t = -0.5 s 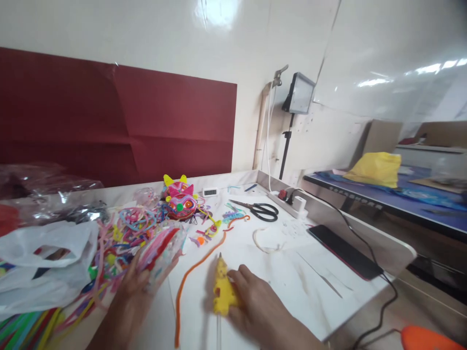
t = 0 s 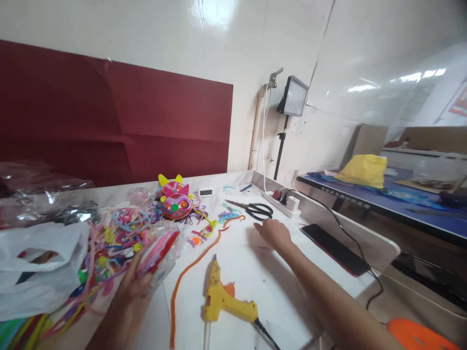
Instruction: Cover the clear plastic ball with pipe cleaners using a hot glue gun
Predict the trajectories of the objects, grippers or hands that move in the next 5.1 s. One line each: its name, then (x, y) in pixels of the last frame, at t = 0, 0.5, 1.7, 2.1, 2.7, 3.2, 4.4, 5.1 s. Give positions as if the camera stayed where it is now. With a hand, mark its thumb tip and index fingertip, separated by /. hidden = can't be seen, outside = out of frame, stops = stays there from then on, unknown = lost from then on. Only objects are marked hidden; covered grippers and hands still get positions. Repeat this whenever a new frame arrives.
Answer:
plastic ball wrapped in colorful pipe cleaners: (160, 255) hidden (174, 267) (173, 268) (173, 269) (173, 270) (167, 271) (168, 272)
cream white pipe cleaner: (253, 242) (263, 245) (176, 269) (176, 269) (177, 269) (178, 270) (175, 278) (185, 266)
right hand: (256, 231)/(260, 226) (256, 225)/(259, 228) (192, 266)/(187, 280) (193, 267)/(188, 282) (194, 268)/(187, 282) (194, 267)/(190, 284) (188, 275)/(185, 288) (195, 267)/(193, 276)

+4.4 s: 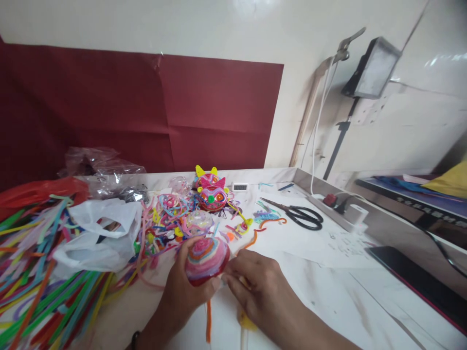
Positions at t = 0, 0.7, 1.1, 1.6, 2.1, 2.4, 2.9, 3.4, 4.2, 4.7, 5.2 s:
plastic ball wrapped in colorful pipe cleaners: (207, 261) (207, 262) (209, 265) (212, 270) (214, 271) (215, 272) (215, 275) (215, 279) (216, 287) (214, 291) (215, 292)
cream white pipe cleaner: (224, 278) (232, 268) (252, 315) (271, 322) (279, 319) (279, 318) (286, 318) (295, 319) (293, 316) stops
left hand: (214, 274)/(203, 240) (210, 276)/(201, 239) (213, 280)/(202, 239) (218, 286)/(204, 239) (217, 293)/(205, 240) (215, 294)/(207, 241) (213, 298)/(205, 241) (210, 306)/(204, 243) (208, 307)/(207, 248) (209, 254)/(211, 242) unknown
right hand: (230, 273)/(226, 285) (237, 265)/(234, 275) (239, 265)/(238, 274) (234, 268)/(241, 273) (239, 270)/(243, 273) (242, 268)/(243, 276) (243, 267)/(246, 274) (241, 272)/(247, 277) (248, 285)/(252, 283) (249, 295)/(249, 283) (245, 292)/(251, 282)

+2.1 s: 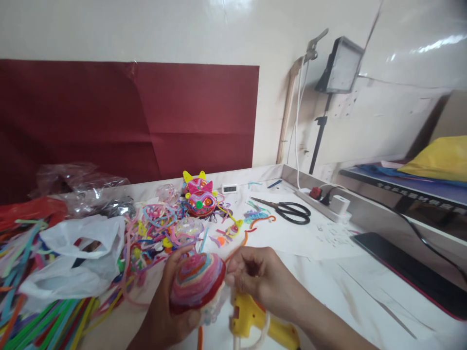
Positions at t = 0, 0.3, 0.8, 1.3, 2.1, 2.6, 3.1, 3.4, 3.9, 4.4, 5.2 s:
plastic ball wrapped in colorful pipe cleaners: (198, 284) (199, 285) (200, 288) (200, 292) (202, 300) (202, 305) (201, 307) (200, 308) (198, 291) (200, 285) (203, 281)
cream white pipe cleaner: (266, 326) (266, 325) (272, 324) (279, 325) (277, 322) (278, 321) (275, 323) (263, 323) (251, 314) (248, 309) (248, 301)
left hand: (200, 308)/(190, 251) (198, 309)/(192, 251) (195, 314)/(191, 252) (193, 323)/(189, 255) (193, 325)/(194, 259) (195, 266)/(198, 252) unknown
right hand: (224, 279)/(230, 281) (228, 276)/(230, 284) (229, 275)/(233, 282) (224, 282)/(234, 285) (229, 296)/(238, 291) (231, 307)/(235, 291) (227, 304)/(237, 290) (225, 298)/(234, 285) (223, 279)/(229, 270) (224, 272)/(231, 261) (227, 270)/(233, 254)

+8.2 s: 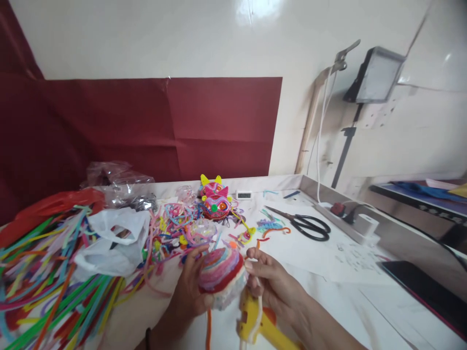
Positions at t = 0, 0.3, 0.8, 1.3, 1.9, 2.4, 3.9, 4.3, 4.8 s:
plastic ball wrapped in colorful pipe cleaners: (223, 276) (223, 276) (224, 277) (224, 280) (224, 286) (223, 289) (222, 295) (224, 301) (227, 309)
cream white pipe cleaner: (260, 306) (259, 308) (259, 309) (260, 307) (263, 304) (263, 302) (269, 309) (277, 314) (282, 320)
left hand: (212, 300)/(208, 249) (213, 302)/(210, 250) (213, 304)/(211, 252) (220, 308)/(213, 255) (219, 314)/(214, 260) (220, 317)/(216, 259) (211, 324)/(222, 266) (211, 333)/(224, 270) (215, 345)/(231, 276)
right hand: (244, 265)/(251, 258) (244, 265)/(252, 260) (244, 264)/(251, 260) (244, 266)/(251, 257) (242, 267)/(249, 258) (242, 268)/(249, 259) (238, 270)/(245, 271) (238, 273)/(244, 273) (244, 285)/(245, 277)

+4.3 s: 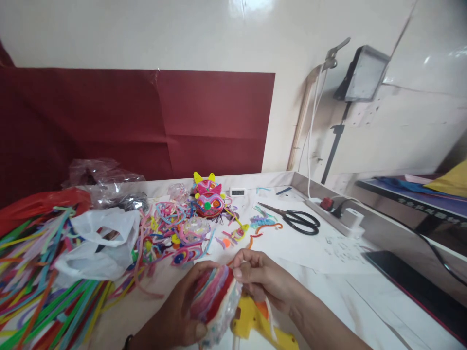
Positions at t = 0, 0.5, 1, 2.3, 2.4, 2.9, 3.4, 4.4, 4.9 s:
plastic ball wrapped in colorful pipe cleaners: (216, 300) (219, 309) (220, 309) (211, 310) (209, 310) (206, 304) (197, 276) (199, 270) (200, 271)
yellow hot glue gun: (248, 316) (248, 316) (248, 316) (248, 316) (248, 316) (248, 316) (245, 305) (254, 300) (259, 296)
cream white pipe cleaner: (269, 310) (274, 316) (276, 317) (253, 299) (252, 300) (240, 299) (203, 267) stops
left hand: (203, 334)/(216, 269) (206, 347)/(223, 275) outside/(224, 276) outside/(221, 271) outside/(219, 273) (194, 333)/(208, 266) (197, 287)/(198, 247) (198, 276)/(196, 247) (199, 275)/(197, 243)
right hand: (231, 271)/(237, 271) (236, 283)/(238, 275) (239, 286)/(240, 277) (231, 280)/(234, 274) (229, 278)/(232, 275) (225, 276)/(229, 273) (276, 345)/(252, 310) unknown

